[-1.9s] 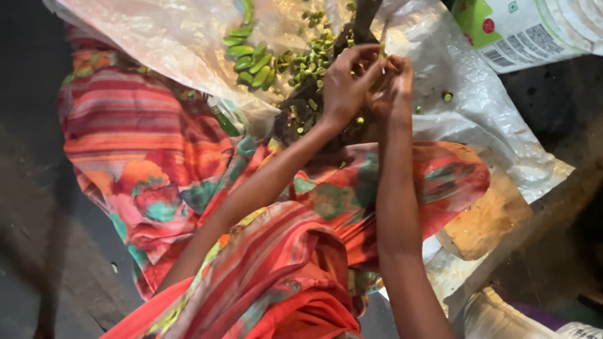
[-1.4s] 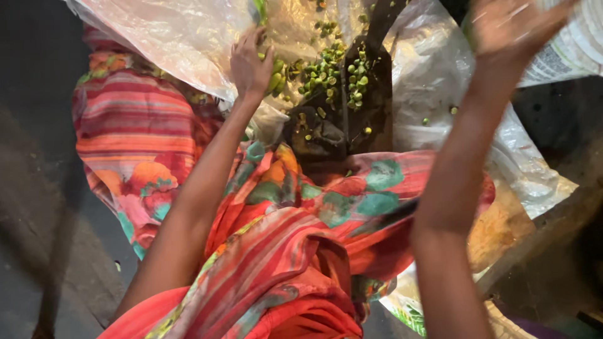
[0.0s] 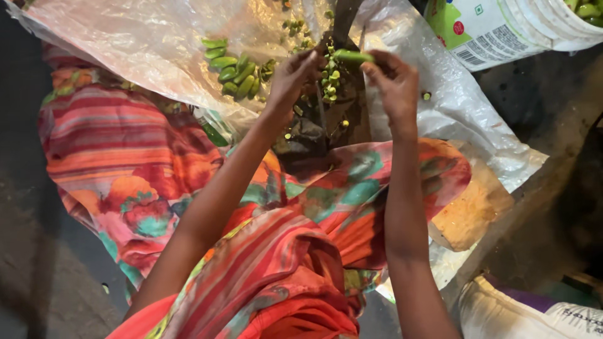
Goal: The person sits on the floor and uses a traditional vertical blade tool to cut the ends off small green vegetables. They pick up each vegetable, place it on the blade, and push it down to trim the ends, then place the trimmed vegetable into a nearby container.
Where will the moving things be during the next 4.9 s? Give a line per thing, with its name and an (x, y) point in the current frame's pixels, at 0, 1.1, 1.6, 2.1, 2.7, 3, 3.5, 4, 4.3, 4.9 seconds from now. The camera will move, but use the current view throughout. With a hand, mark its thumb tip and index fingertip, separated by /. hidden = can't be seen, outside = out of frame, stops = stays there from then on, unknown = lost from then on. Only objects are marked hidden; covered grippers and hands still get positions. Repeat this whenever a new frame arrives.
small green gourd: (352, 57) hidden (305, 122) (316, 108) (332, 89) (361, 58) (357, 59) (353, 59) (350, 53) (348, 54)
left hand: (313, 57)/(319, 52) (286, 61)/(283, 52) (307, 66)/(309, 56) (308, 130)/(298, 116) (323, 88)/(323, 85) (319, 58)/(315, 51) (341, 39)/(335, 38) (318, 64)/(311, 49) (341, 52)/(340, 40) (342, 38)/(335, 44)
right hand: (362, 66)/(365, 52) (360, 50)/(359, 42) (367, 59)/(371, 49) (378, 66)/(378, 58) (332, 97)/(341, 83) (357, 65)/(364, 51) (360, 42)/(361, 41) (359, 57)/(362, 46) (354, 53)/(354, 38) (369, 43)/(376, 42)

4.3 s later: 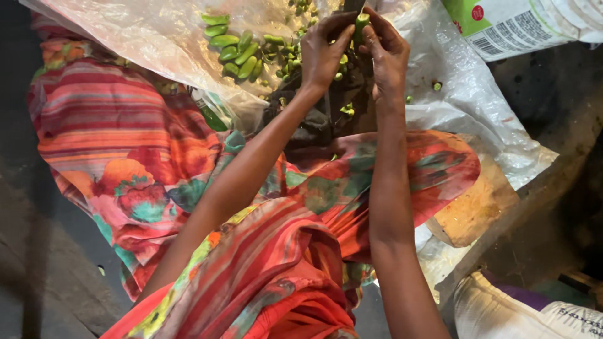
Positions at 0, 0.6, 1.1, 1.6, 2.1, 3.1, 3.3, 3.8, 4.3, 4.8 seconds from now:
small green gourd: (361, 27) (359, 28) (358, 28) (345, 28) (362, 21) (364, 52) (361, 56) (358, 36) (363, 15) (359, 0)
left hand: (351, 26)/(351, 12) (354, 11)/(346, 17) (346, 14)/(338, 18) (334, 21)/(338, 21) (351, 24)/(348, 20) (322, 29)/(332, 25) (307, 27)/(325, 18) (324, 28)/(326, 13) (355, 13)/(353, 2) (350, 4)/outside
right hand: (366, 28)/(368, 9) (384, 17)/(392, 16) (369, 20)/(369, 21) (355, 22)/(349, 14) (357, 31)/(362, 16) (381, 29)/(368, 32) (343, 54)/(344, 43) (370, 38)/(371, 30) (370, 17)/(372, 11) (372, 4)/outside

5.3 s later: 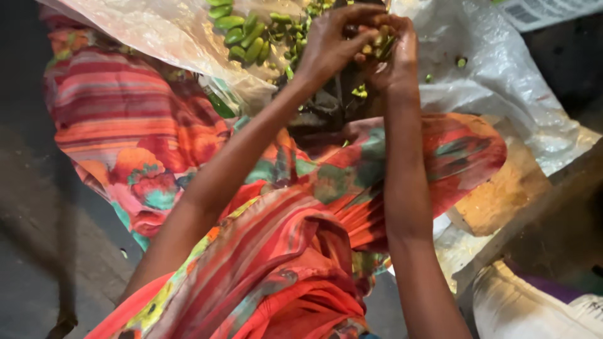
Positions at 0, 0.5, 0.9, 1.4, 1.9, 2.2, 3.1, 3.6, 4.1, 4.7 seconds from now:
small green gourd: (381, 43) (405, 42) (396, 54) (390, 58) (377, 66) (356, 61) hidden hidden hidden hidden
small slim green gourd: (280, 18) (280, 18) (280, 18) (280, 18) (280, 18) (280, 18) (300, 42) (336, 33) (390, 19) outside
left hand: (366, 30)/(370, 12) (302, 84)/(305, 77) (313, 81)/(310, 65) (289, 66)/(302, 58) (306, 48)/(318, 51) (326, 54)/(340, 57) (309, 40)/(304, 27) (348, 47)/(346, 30) (371, 31)/outside outside
right hand: (401, 15)/(382, 19) (417, 20)/(413, 21) (403, 28)/(395, 25) (401, 34)/(391, 37) (378, 44)/(373, 41) (341, 62)/(348, 49) outside (399, 33)/(397, 22) (391, 24)/(392, 3) outside

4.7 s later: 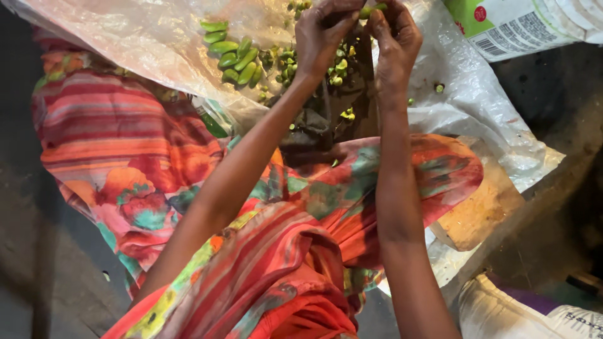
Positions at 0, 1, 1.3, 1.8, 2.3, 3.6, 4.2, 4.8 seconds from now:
small slim green gourd: (371, 10) (360, 18) (360, 22) (358, 14) (360, 21) (339, 21) (350, 35) (356, 47)
left hand: (354, 16)/(353, 3) (353, 24)/(351, 12) (353, 14)/(346, 15) (341, 5)/(336, 8) (350, 11)/(347, 6) (336, 23)/(335, 15) (343, 29)/(343, 20) (350, 15)/(349, 9)
right hand: (376, 14)/(379, 2) (364, 29)/(366, 12) (372, 23)/(370, 10) (354, 21)/(353, 17) (372, 12)/(368, 5) (359, 13)/(352, 7) (356, 36)/(358, 27) (365, 18)/(365, 8)

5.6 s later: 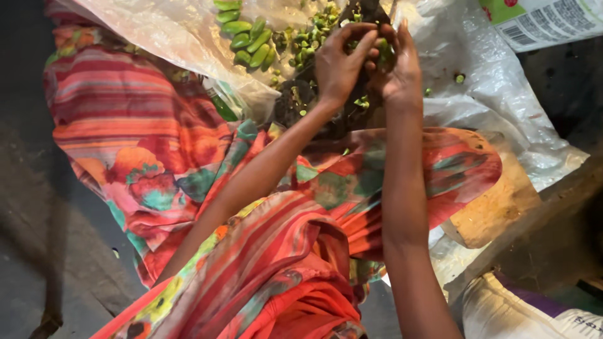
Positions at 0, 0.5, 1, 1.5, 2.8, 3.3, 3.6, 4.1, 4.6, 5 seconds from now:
small plump green gourd: (260, 56) (260, 64) (321, 58) (387, 44) (408, 33) (408, 18) (392, 11) (388, 16) (383, 22) (385, 15)
left hand: (367, 38)/(364, 31) (259, 75)/(256, 55) (315, 64)/(309, 48) (330, 46)/(331, 28) (303, 149)/(306, 114) (324, 48)/(325, 33) (369, 14)/(366, 9) (359, 37)/(348, 34) (376, 20)/(375, 4) (376, 10)/(368, 9)
right hand: (406, 29)/(390, 34) outside (422, 30)/(426, 16) (391, 47)/(392, 34) (423, 34)/(422, 27) (407, 22)/(416, 9) (393, 16)/(403, 2) (397, 18)/(393, 15) (385, 27)/(394, 5) (396, 14)/(398, 3)

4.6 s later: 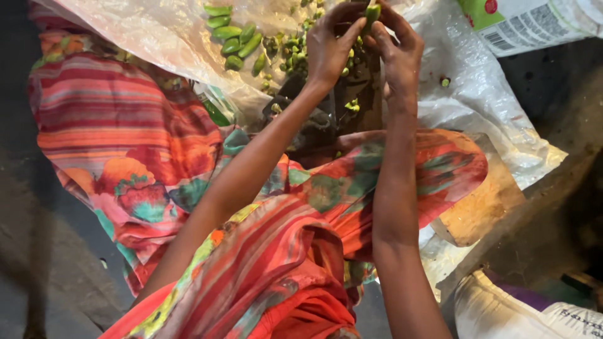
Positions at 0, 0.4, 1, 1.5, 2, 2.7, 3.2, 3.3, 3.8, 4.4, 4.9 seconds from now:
small plump green gourd: (370, 18) (371, 14) (362, 26) (362, 18) (350, 18) (351, 17) (351, 17) (351, 13) (352, 7) (331, 36) (376, 22)
left hand: (364, 17)/(363, 1) (364, 8)/(355, 6) (346, 14)/(343, 12) (347, 15)/(343, 12) (337, 6)/(346, 3) (353, 1)/(343, 1) (343, 11)/(345, 12) (344, 8)/(345, 6) (343, 4)/outside outside (340, 1)/outside
right hand: (373, 25)/(381, 3) (383, 11)/(385, 0) (374, 17)/(372, 15) (371, 15)/(363, 17) (366, 19)/(371, 3) (380, 4)/(381, 0) (361, 8)/(356, 10) (366, 5)/(358, 8) (359, 7)/(357, 2) (370, 18)/(369, 19) (369, 23)/(379, 8)

